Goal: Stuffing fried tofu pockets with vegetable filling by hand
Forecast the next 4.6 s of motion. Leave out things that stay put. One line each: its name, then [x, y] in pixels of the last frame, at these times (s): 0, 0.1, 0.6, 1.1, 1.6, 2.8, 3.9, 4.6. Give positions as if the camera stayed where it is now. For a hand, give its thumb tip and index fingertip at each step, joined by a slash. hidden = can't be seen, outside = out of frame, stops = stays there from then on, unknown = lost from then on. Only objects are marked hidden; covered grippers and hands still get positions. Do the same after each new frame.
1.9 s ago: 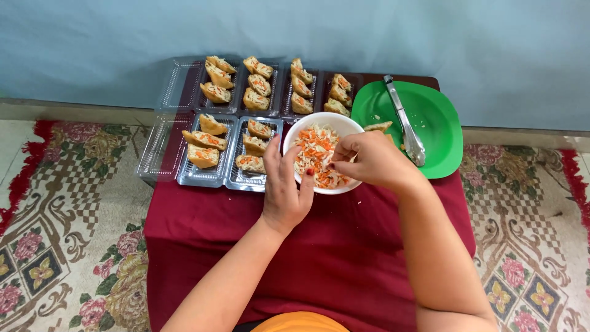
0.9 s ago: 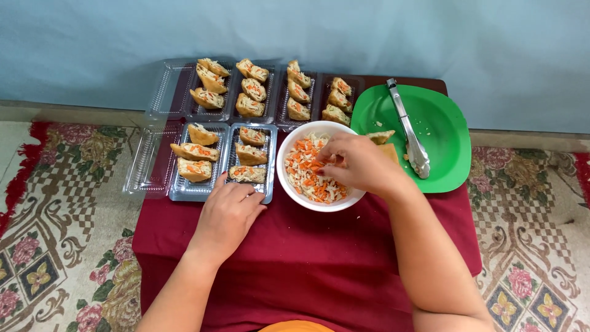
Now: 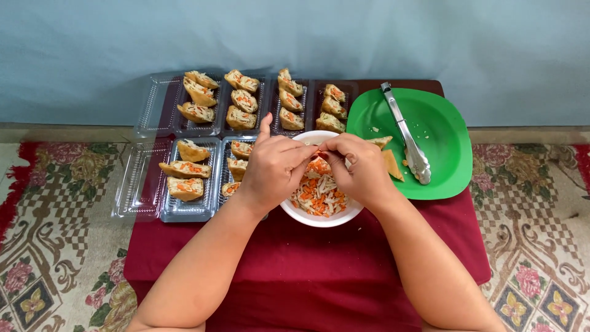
shredded cabbage and carrot filling: [318, 183] [318, 182] [321, 182] [320, 181] [317, 184] [314, 183] [321, 182] [330, 183]
left hand: [310, 151]/[316, 150] [312, 149]/[316, 150] [317, 155]/[323, 156] [316, 160]/[316, 164] [308, 161]/[312, 161] [311, 154]/[313, 151] [314, 167]/[314, 173] [318, 191]/[317, 188]
right hand: [323, 150]/[319, 152] [322, 151]/[320, 154] [325, 157]/[324, 162] [341, 151]/[337, 150] [329, 176]/[326, 174] [321, 162]/[316, 156] [345, 158]/[345, 162] [341, 153]/[337, 152]

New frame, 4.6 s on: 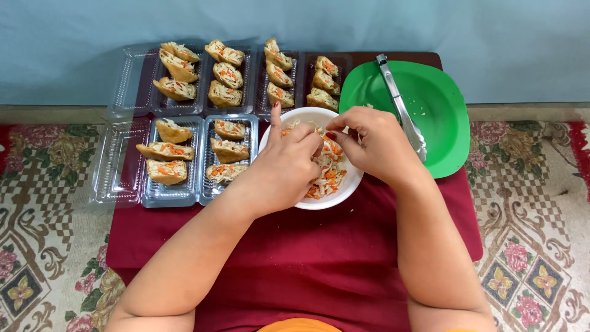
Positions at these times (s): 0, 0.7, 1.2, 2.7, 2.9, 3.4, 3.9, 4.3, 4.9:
shredded cabbage and carrot filling: [325, 166] [315, 170] [313, 168] [298, 167] [291, 171] [306, 170] [294, 178] [305, 172] [314, 167]
left hand: [313, 174]/[312, 171] [310, 146]/[311, 142] [314, 131]/[314, 134] [278, 122]/[292, 118] [277, 124]/[291, 119] [277, 123]/[292, 118] [270, 121]/[288, 115] [263, 119]/[287, 110] [288, 139]/[296, 138]
right hand: [337, 134]/[333, 133] [337, 145]/[334, 143] [322, 142]/[316, 143] [299, 180]/[286, 151] [306, 182]/[283, 155] [331, 163]/[312, 150] [296, 181]/[288, 159] [303, 164]/[287, 147] [316, 119]/[321, 145]

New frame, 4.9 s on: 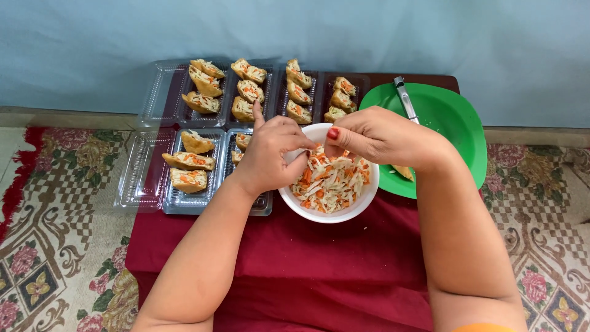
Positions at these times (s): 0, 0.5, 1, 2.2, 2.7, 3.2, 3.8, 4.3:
left hand: [304, 150]/[312, 149] [299, 181]/[310, 174] [310, 161]/[319, 154] [305, 144]/[305, 142] [305, 160]/[310, 161] [314, 149]/[319, 117] [317, 151]/[319, 147] [309, 159]/[317, 153]
right hand: [333, 132]/[336, 157] [336, 109]/[332, 148] [332, 153]/[336, 152] [337, 146]/[346, 151] [341, 167]/[340, 158] [326, 144]/[328, 147] [352, 156]/[353, 161] [346, 170]/[346, 162]

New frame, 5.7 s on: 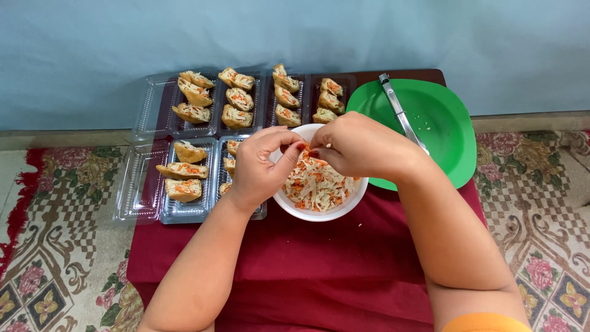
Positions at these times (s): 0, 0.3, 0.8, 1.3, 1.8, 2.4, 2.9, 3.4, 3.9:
left hand: [303, 143]/[304, 144] [297, 135]/[297, 138] [297, 151]/[294, 150] [288, 159]/[293, 155] [297, 163]/[300, 159] [298, 156]/[307, 153] [305, 146]/[308, 148] [292, 162]/[297, 161] [298, 157]/[297, 157]
right hand: [320, 152]/[330, 155] [309, 141]/[327, 156] [331, 146]/[332, 151] [329, 157]/[335, 161] [330, 158]/[323, 159] [325, 151]/[323, 152] [314, 140]/[341, 154] [363, 149]/[346, 157] [336, 152]/[336, 153]

